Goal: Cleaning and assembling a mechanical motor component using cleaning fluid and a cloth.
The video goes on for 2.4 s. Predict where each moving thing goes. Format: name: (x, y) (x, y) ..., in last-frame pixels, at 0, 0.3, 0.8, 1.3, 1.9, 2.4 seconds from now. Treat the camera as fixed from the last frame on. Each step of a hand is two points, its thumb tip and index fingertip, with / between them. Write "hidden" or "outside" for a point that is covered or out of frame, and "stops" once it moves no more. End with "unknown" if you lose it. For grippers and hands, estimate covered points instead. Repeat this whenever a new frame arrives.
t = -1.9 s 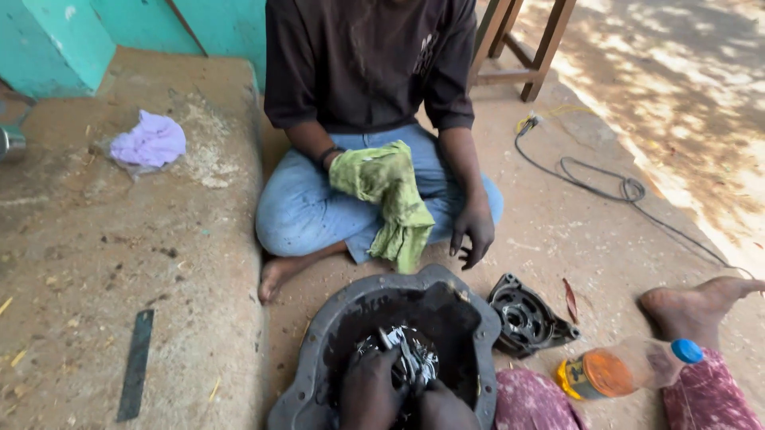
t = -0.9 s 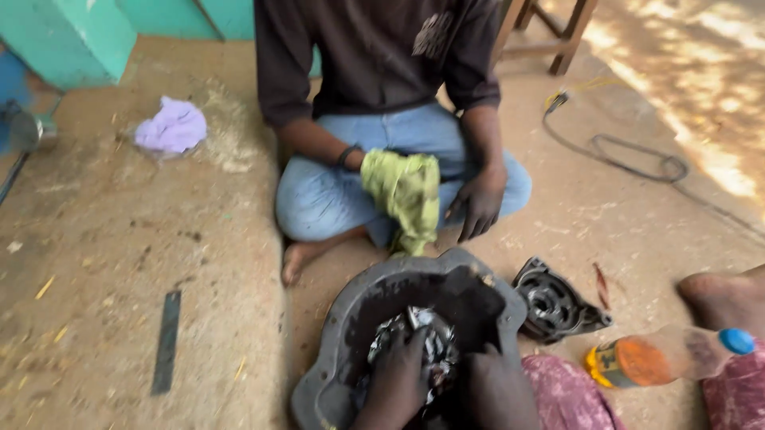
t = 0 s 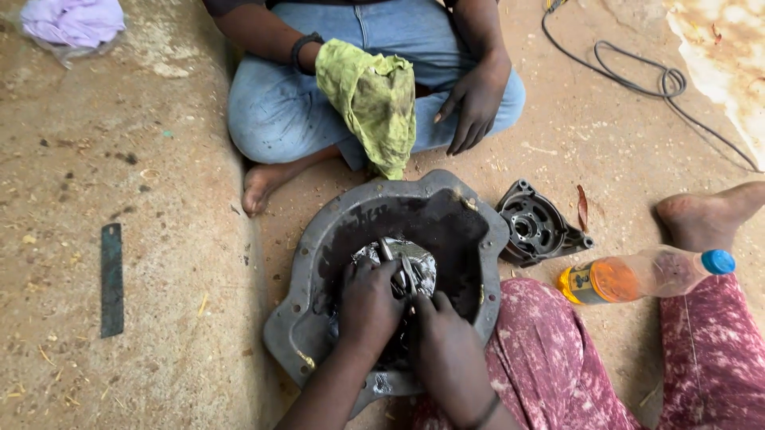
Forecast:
thin dark cleaning brush: (411, 284) (413, 282) (443, 287) (441, 310) (450, 306) (451, 298)
right hand: (424, 336)/(417, 297) (424, 338)/(419, 305) (450, 310)/(450, 307) (446, 330)/(439, 307) (436, 331)/(427, 311) (464, 328)/(453, 313)

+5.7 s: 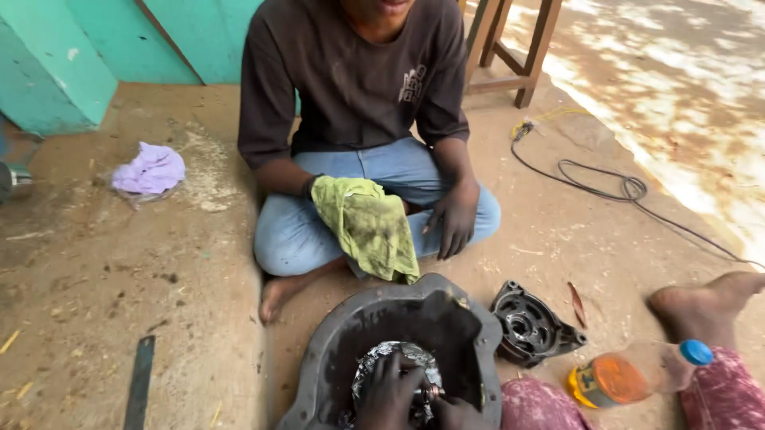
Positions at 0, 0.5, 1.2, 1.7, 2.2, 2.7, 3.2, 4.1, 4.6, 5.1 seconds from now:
metal motor rotor with shaft and copper rings: (412, 388) (407, 362) (413, 369) (415, 368) (414, 366) (416, 372) (417, 370) (408, 359) stops
thin dark cleaning brush: hidden hidden (428, 381) (436, 378) (445, 376) (454, 373) (445, 381) (438, 380) hidden hidden
left hand: (411, 405)/(421, 366) (412, 396)/(407, 337) (415, 407)/(414, 343) (411, 400)/(420, 345) (425, 399)/(418, 345) (425, 401)/(420, 348) (423, 400)/(417, 347) (415, 373)/(404, 334) stops

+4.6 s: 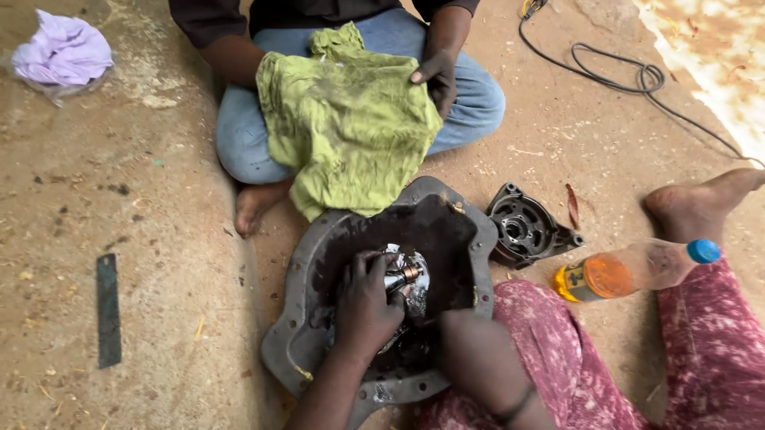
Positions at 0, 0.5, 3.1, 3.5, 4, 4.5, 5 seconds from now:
thin dark cleaning brush: hidden hidden (431, 276) (411, 279) (414, 279) (418, 279) (421, 278)
left hand: (399, 294)/(389, 257) (399, 291)/(389, 256) (401, 280)/(376, 243) (401, 282)/(378, 242) (408, 287)/(382, 246) (405, 298)/(384, 243) (401, 296)/(377, 253)
right hand: (437, 336)/(446, 331) (432, 309)/(434, 312) (435, 297)/(437, 280) (422, 291)/(423, 272) (433, 311)/(429, 291) (451, 351)/(449, 336) (433, 300)/(429, 279)

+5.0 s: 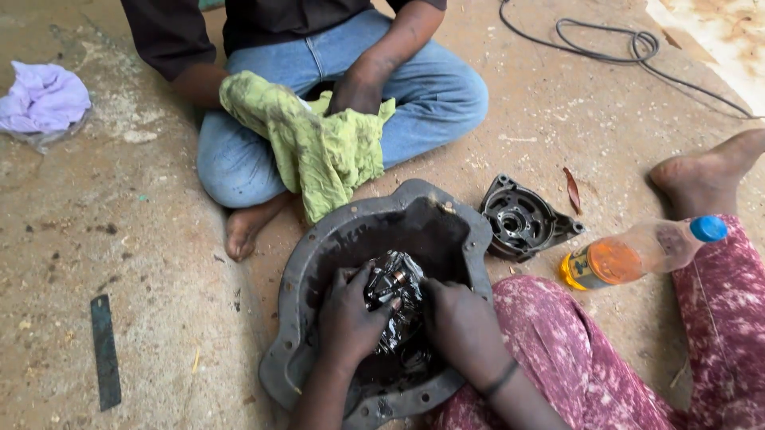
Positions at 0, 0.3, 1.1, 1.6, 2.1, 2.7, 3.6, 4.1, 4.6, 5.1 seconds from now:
thin dark cleaning brush: (416, 282) hidden hidden (432, 296) (408, 295) (406, 305) (405, 309) (408, 325) (458, 308) (441, 323)
plastic Kinley bottle of orange fluid: (639, 252) (639, 252) (639, 252) (639, 252) (639, 252) (639, 252) (639, 252) (639, 252) (639, 252) (633, 268)
left hand: (397, 302)/(369, 261) (396, 291)/(367, 253) (397, 294)/(373, 256) (395, 286)/(361, 262) (380, 275)/(364, 258) (379, 278)/(351, 256) (387, 281)/(365, 271) (386, 279)/(367, 272) (383, 287)/(356, 263) (375, 274)/(356, 267)
right hand: (429, 304)/(424, 282) (427, 302)/(430, 297) (435, 363)/(435, 361) (440, 316)/(435, 292) (405, 317)/(411, 306) (428, 343)/(412, 321) (419, 331)/(399, 307) (412, 350)/(395, 333) (473, 321)/(461, 300) (591, 270)/(558, 250)

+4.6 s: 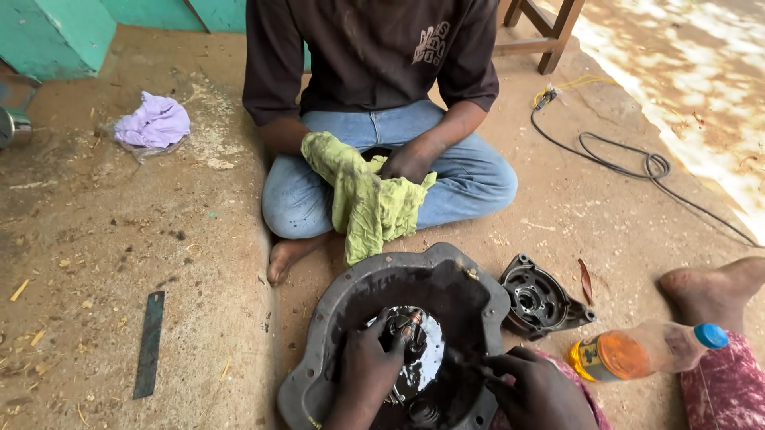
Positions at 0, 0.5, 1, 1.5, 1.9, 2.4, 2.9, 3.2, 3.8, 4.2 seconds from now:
metal motor rotor with shaft and copper rings: (399, 333) (396, 330) (397, 326) (386, 334) (402, 343) (409, 341) (411, 344) (408, 340) (412, 339) (411, 333)
thin dark cleaning brush: (476, 368) (459, 382) stops
plastic Kinley bottle of orange fluid: (643, 351) (655, 357) (686, 339) (675, 345) (637, 339) (584, 341) (576, 338) (570, 335) (573, 330) (567, 330)
left hand: (406, 335)/(383, 308) (401, 321)/(382, 312) (385, 316)/(374, 314) (369, 331)/(367, 314) (374, 331)/(386, 303) (384, 342)/(406, 310) (388, 342)/(401, 316) (388, 333)/(397, 310) (385, 334)/(394, 311) (379, 330)/(387, 305)
right hand: (491, 383)/(481, 360) (608, 355)/(576, 329) (640, 354)/(590, 305) (681, 338)/(631, 307) (546, 324)/(546, 298) (495, 341)/(509, 310) (493, 344)/(508, 312) (500, 346)/(520, 316) (493, 346)/(506, 315) (489, 346)/(512, 313)

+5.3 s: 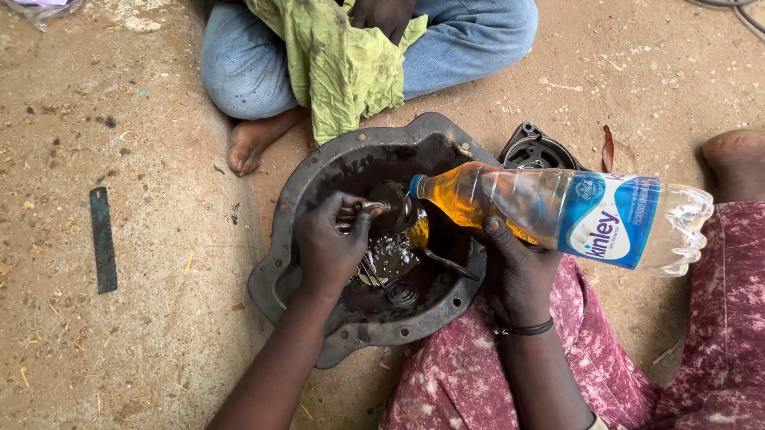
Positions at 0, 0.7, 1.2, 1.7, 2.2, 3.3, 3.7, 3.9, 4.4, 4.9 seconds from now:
metal motor rotor with shaft and copper rings: (392, 209) (395, 207) (394, 207) (396, 204) (390, 220) (379, 229) (374, 226) (371, 225) (378, 230) (374, 232)
plastic Kinley bottle of orange fluid: (565, 214) (565, 212) (568, 210) (565, 211) (553, 206) (557, 210) (546, 218) (539, 225) (552, 208) (541, 207)
left hand: (367, 212)/(363, 203) (367, 214)/(364, 198) (361, 218)/(366, 196) (371, 212)/(364, 200) (378, 210)/(353, 169) (339, 196)/(343, 188) stops
right hand: (491, 221)/(519, 188) (492, 221)/(520, 187) (495, 218)/(518, 188) (494, 220)/(520, 188) (487, 216)/(518, 184) (488, 233)/(509, 185) (475, 250)/(495, 193) (466, 262)/(489, 194) (487, 237)/(513, 190) (481, 242)/(507, 190)

